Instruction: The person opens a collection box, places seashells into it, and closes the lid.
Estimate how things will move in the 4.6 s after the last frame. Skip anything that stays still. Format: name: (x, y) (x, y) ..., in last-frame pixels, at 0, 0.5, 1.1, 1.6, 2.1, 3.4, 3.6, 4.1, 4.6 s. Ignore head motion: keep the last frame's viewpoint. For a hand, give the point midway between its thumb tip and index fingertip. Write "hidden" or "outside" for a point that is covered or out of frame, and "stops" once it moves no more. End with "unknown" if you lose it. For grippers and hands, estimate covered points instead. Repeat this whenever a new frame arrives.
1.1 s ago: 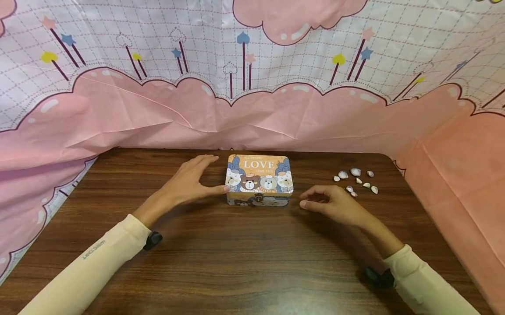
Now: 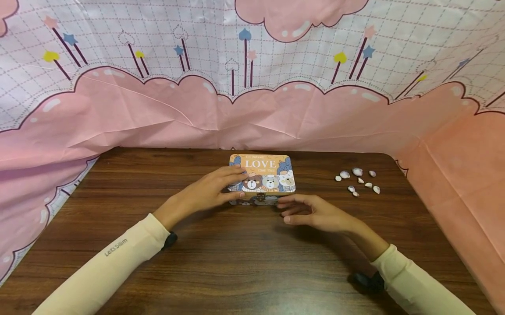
left hand: (249, 185) (249, 186) (249, 186) (249, 184) (249, 181) (247, 173) (244, 171) (238, 165) (236, 158)
right hand: (284, 209) (272, 209) (270, 209) (272, 208) (272, 204) (300, 175) (300, 173) (303, 166) (303, 158)

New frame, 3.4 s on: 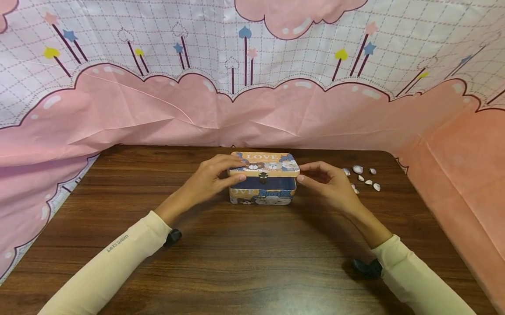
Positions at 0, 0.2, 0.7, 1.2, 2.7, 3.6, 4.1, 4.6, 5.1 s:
left hand: (248, 171) (245, 170) (239, 163) (237, 157) (239, 135) (240, 137) (241, 141) (240, 143) (237, 157)
right hand: (301, 173) (301, 171) (303, 164) (304, 156) (304, 138) (297, 140) (295, 145) (297, 149) (312, 156)

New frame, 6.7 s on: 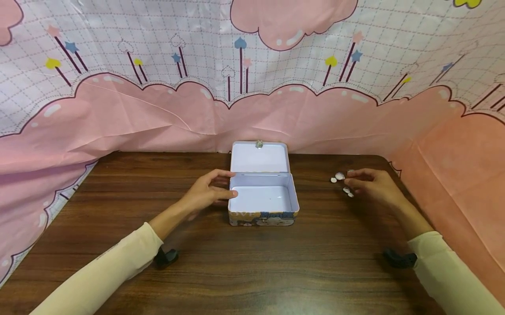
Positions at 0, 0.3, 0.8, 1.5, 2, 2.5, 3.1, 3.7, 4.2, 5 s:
small white seashell with dark edge: (350, 195) (350, 195) (350, 195) (350, 195) (351, 194) (349, 189) (347, 181) (337, 177) (326, 175) (306, 173)
right hand: (347, 177) (351, 185) (353, 195) (352, 195) (351, 194) (350, 188) (348, 181) (339, 177) (328, 175) (308, 173)

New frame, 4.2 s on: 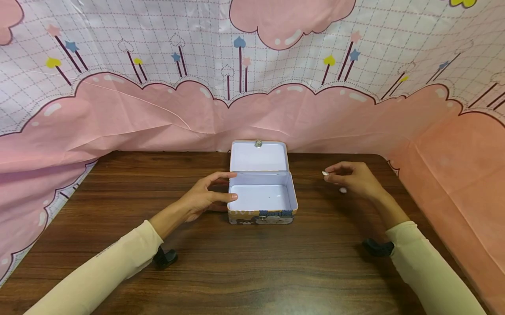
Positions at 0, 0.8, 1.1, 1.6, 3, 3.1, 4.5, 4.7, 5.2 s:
small white seashell with dark edge: (325, 173) (305, 172) (298, 171) (289, 171) (264, 171) (261, 174) (260, 190) stops
right hand: (327, 174) (307, 172) (300, 172) (292, 172) (266, 173) (265, 173) (299, 174) (305, 174) (317, 173)

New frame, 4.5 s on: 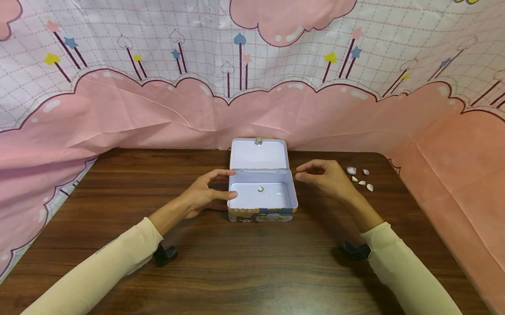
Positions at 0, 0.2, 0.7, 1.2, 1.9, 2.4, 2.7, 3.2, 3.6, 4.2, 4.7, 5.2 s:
small white seashell: (343, 188) (343, 188) (343, 188) (343, 188) (343, 188) (343, 188) (343, 188) (343, 188) (343, 187) (332, 180) (320, 175) (306, 169)
right hand: (300, 173) (305, 172) (318, 171) (321, 174) (332, 175) (344, 183) (344, 187) (344, 188) (343, 188) (333, 181) (320, 176) (307, 171)

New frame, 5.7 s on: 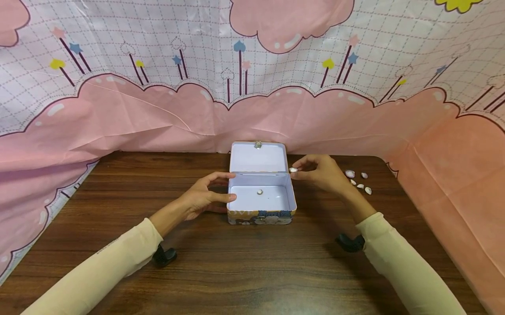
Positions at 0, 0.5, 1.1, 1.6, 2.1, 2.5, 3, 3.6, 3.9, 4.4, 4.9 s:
small white seashell: (293, 170) (283, 169) (273, 173) (262, 189) stops
right hand: (294, 171) (284, 171) (275, 174) (277, 173) (294, 172) (305, 176) (312, 177) (331, 175) (342, 176) (356, 178) (363, 182)

